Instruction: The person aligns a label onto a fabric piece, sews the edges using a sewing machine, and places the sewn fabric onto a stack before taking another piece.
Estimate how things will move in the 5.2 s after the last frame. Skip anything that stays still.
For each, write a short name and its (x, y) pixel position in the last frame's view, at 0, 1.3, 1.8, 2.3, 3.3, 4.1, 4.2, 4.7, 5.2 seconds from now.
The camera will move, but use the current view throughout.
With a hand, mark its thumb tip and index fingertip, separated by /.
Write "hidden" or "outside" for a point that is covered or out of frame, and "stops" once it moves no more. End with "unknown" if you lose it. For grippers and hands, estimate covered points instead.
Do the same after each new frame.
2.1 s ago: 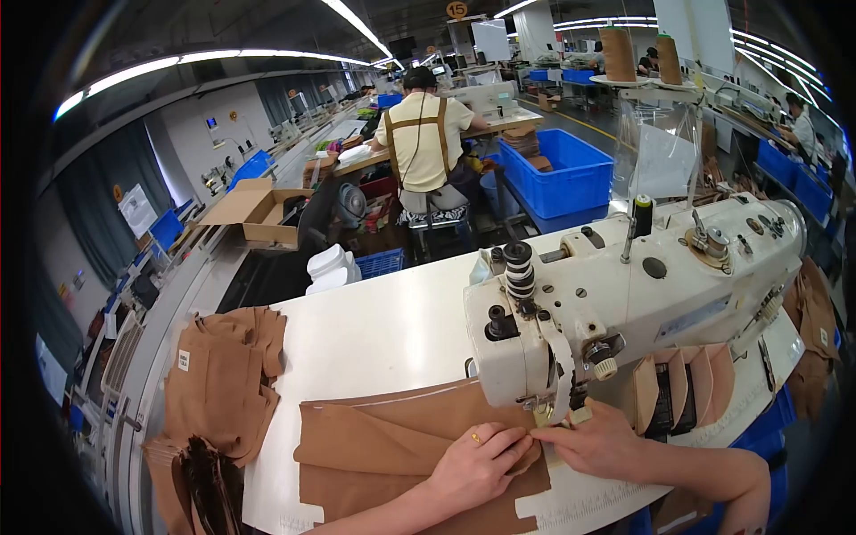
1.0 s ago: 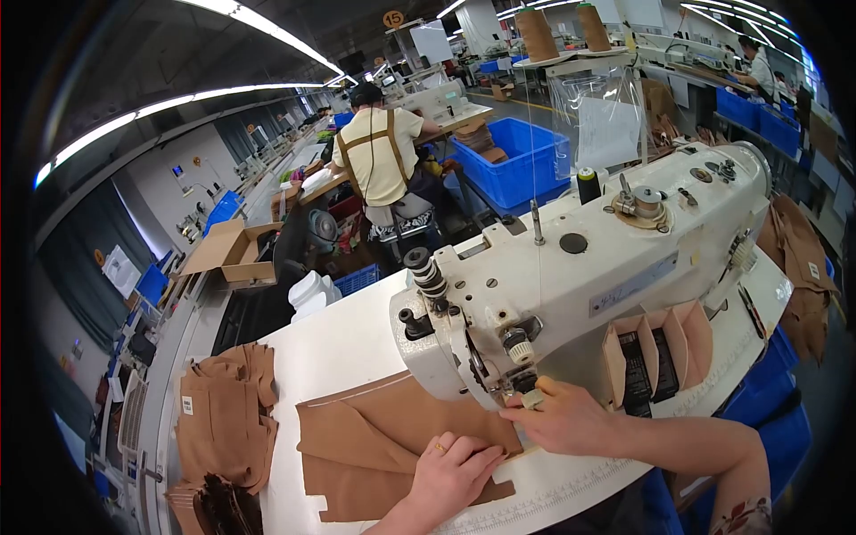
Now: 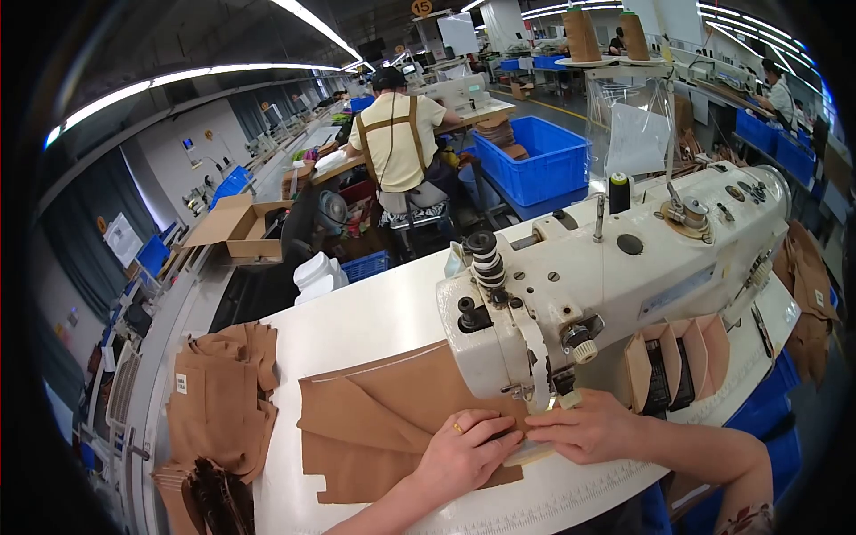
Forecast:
brown fabric bag lining with white-marked edge: (404, 428) (400, 475) (392, 488) (436, 511) (449, 503) stops
left hand: (508, 447)/(522, 433) (451, 477)/(432, 439) (392, 508)/(386, 496) (466, 515)/(457, 487) (513, 462)/(524, 441) (500, 456)/(508, 434) (499, 455)/(506, 437) (506, 455)/(506, 427) (502, 453)/(513, 412)
right hand: (555, 441)/(534, 435) outside outside outside (539, 501)/(530, 485) (531, 457)/(519, 456) (534, 452)/(519, 452) (525, 450)/(520, 455) (529, 448)/(525, 426)

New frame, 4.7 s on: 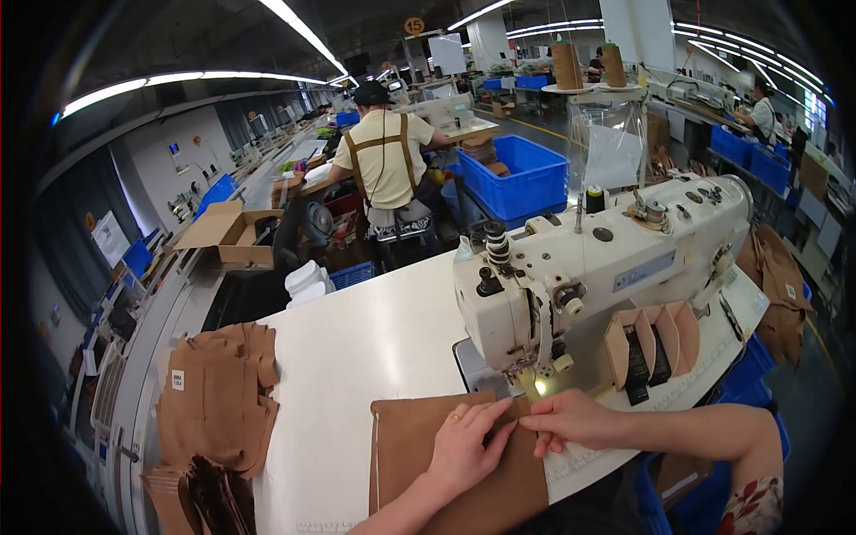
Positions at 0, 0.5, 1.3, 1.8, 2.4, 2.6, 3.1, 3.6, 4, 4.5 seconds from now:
brown fabric bag lining with white-marked edge: (457, 473) (461, 477) (464, 476) (465, 476) (461, 460) (462, 455) (462, 453) (466, 454) (466, 471) (471, 479)
left hand: (508, 426)/(507, 399) (504, 424)/(511, 388) (506, 418)/(504, 388) (504, 412)/(503, 386) (513, 427)/(515, 406) (515, 422)/(516, 400) (516, 418)/(516, 396) (513, 409)/(516, 391) (530, 461)/(532, 446) outside/(555, 534)
right hand: (524, 422)/(519, 429) (527, 419)/(520, 405) (526, 414)/(522, 398) (530, 414)/(529, 394) (530, 430)/(528, 409) (530, 428)/(531, 407) (530, 421)/(529, 402) (580, 509)/(584, 505) (562, 512)/(546, 527) (561, 512)/(551, 529)

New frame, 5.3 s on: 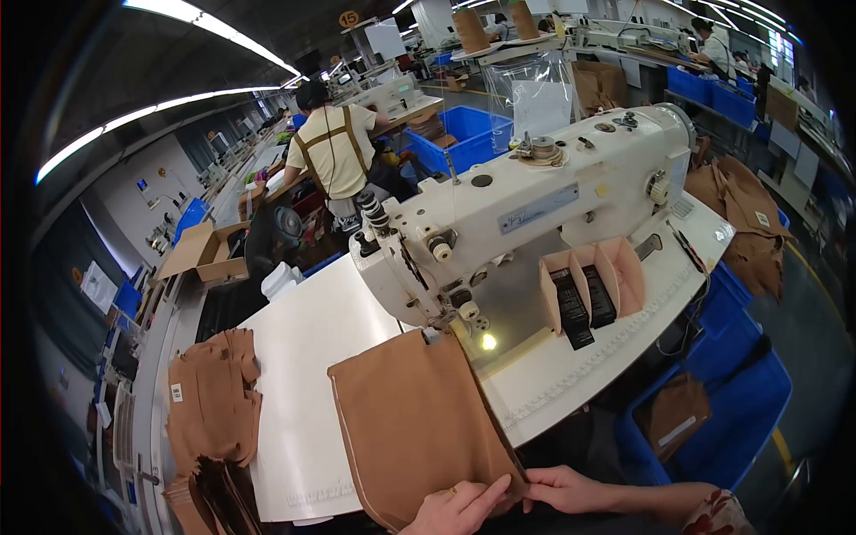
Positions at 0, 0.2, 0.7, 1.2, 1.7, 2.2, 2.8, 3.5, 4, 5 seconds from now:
brown fabric bag lining with white-marked edge: (423, 433) (426, 432) (427, 435) (420, 436) (405, 414) (398, 390) (389, 368) (380, 347) (371, 324) (361, 425)
left hand: (497, 503)/(506, 480) (504, 510)/(514, 487) (512, 509)/(513, 489) (508, 512)/(521, 488) (490, 489)/(499, 468) (482, 456)/(485, 436) (468, 421)/(473, 402) (448, 386)/(456, 367) (438, 361)/(441, 348) (420, 375)/(404, 359)
right hand: (521, 489)/(506, 494) (525, 488)/(514, 500) (513, 477)/(518, 503) (498, 397)/(499, 395) (495, 370)/(462, 365) (489, 361)/(463, 363) (488, 366)/(464, 363) (487, 369)/(466, 366) (476, 360)/(456, 353) (465, 449)/(446, 428)

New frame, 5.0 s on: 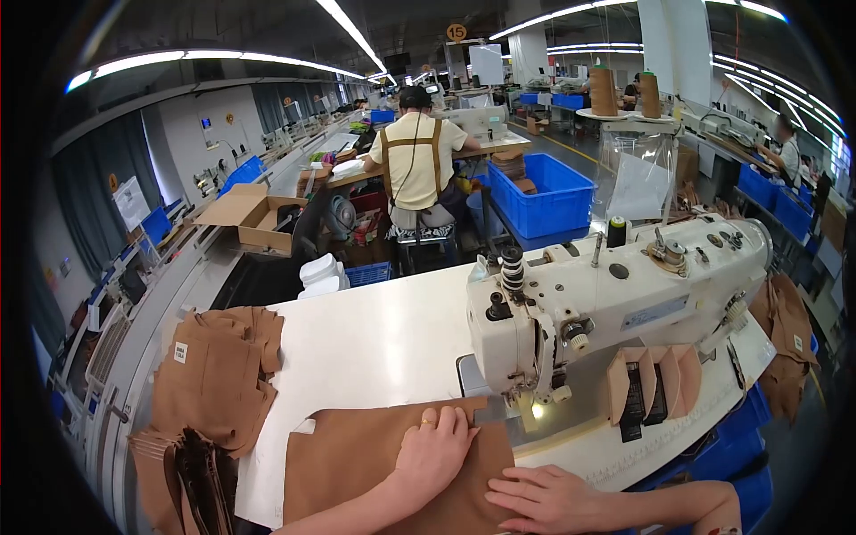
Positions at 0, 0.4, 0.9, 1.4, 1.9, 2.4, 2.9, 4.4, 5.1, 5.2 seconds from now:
brown fabric bag lining with white-marked edge: (399, 471) (404, 478) (410, 479) (418, 480) (424, 478) (426, 478) (427, 479) (418, 454) (411, 450) (409, 450)
left hand: (473, 433)/(461, 414) (494, 432)/(485, 425) (496, 432)/(500, 416) (496, 438)/(508, 416) (502, 436)/(503, 419) (501, 436)/(505, 416) stops
right hand: (505, 518)/(494, 497) (521, 503)/(515, 475) (516, 446)/(515, 413) (520, 442)/(515, 409) (523, 443)/(515, 413) (521, 442)/(516, 417) (524, 447)/(518, 420) (522, 461)/(522, 435) stops

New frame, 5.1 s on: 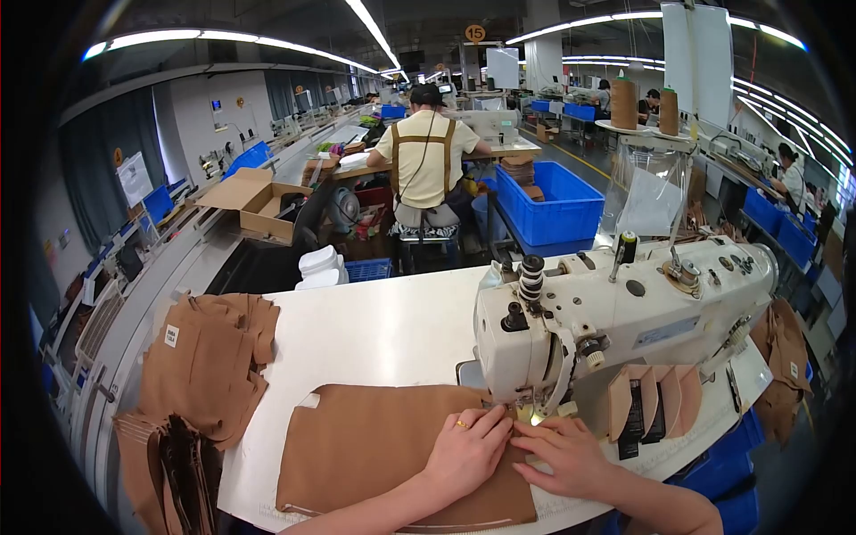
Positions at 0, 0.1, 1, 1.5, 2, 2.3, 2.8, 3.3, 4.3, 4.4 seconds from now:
brown fabric bag lining with white-marked edge: (405, 456) (404, 456) (408, 465) (410, 459) (407, 434) (408, 420) (405, 398) (402, 386) (423, 386) (423, 386)
left hand: (503, 439)/(508, 420) (504, 442)/(508, 422) (516, 521)/(521, 502) (507, 532)/(524, 515) (507, 502)/(526, 484) (500, 480)/(522, 463) (493, 454)/(514, 434) (489, 442)/(509, 423) (496, 440)/(514, 427) (499, 437)/(510, 425)
right hand: (519, 467)/(518, 442) (520, 469)/(519, 443) (531, 519)/(529, 511) (540, 470)/(529, 459) (540, 462)/(524, 452) (540, 459)/(523, 448) (539, 446)/(523, 433) (535, 435)/(520, 417) (542, 436)/(540, 425) (541, 436)/(538, 424)

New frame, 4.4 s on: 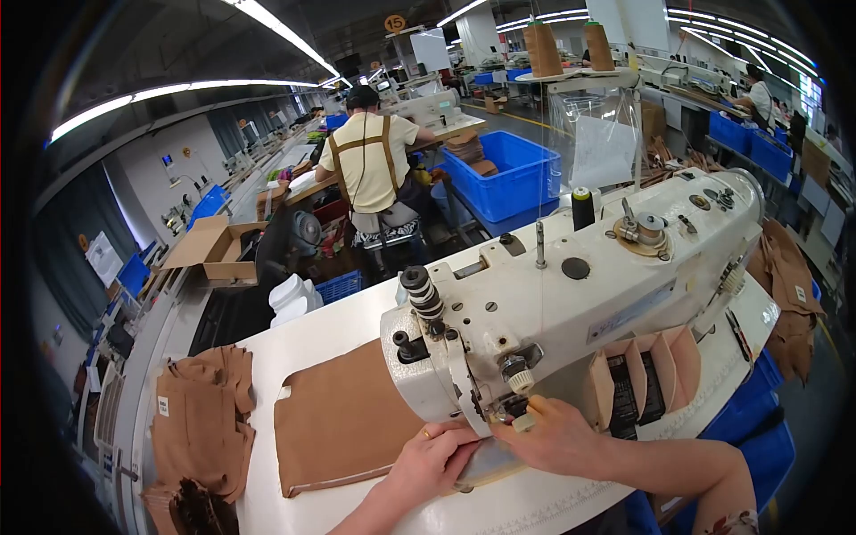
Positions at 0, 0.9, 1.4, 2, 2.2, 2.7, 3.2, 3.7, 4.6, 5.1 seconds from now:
brown fabric bag lining with white-marked edge: (377, 412) (373, 412) (374, 404) (365, 391) (362, 390) (351, 393) (345, 396) (334, 477) (318, 494) (321, 495)
left hand: (472, 449)/(478, 436) (474, 444)/(479, 430) (468, 445)/(479, 435) (463, 438)/(478, 427) (459, 433)/(475, 423) (459, 427)/(468, 418) (417, 397)/(414, 380) (400, 464)/(393, 439) (380, 497)/(384, 481) (372, 492)/(373, 484)
right hand: (518, 440)/(510, 429) (518, 444)/(497, 432) (518, 447)/(496, 433) (512, 441)/(492, 426) (511, 441)/(489, 424) (502, 445)/(490, 431) (507, 441)/(490, 433) (503, 452)/(512, 442) (498, 484)/(505, 482) (499, 483)/(501, 477)

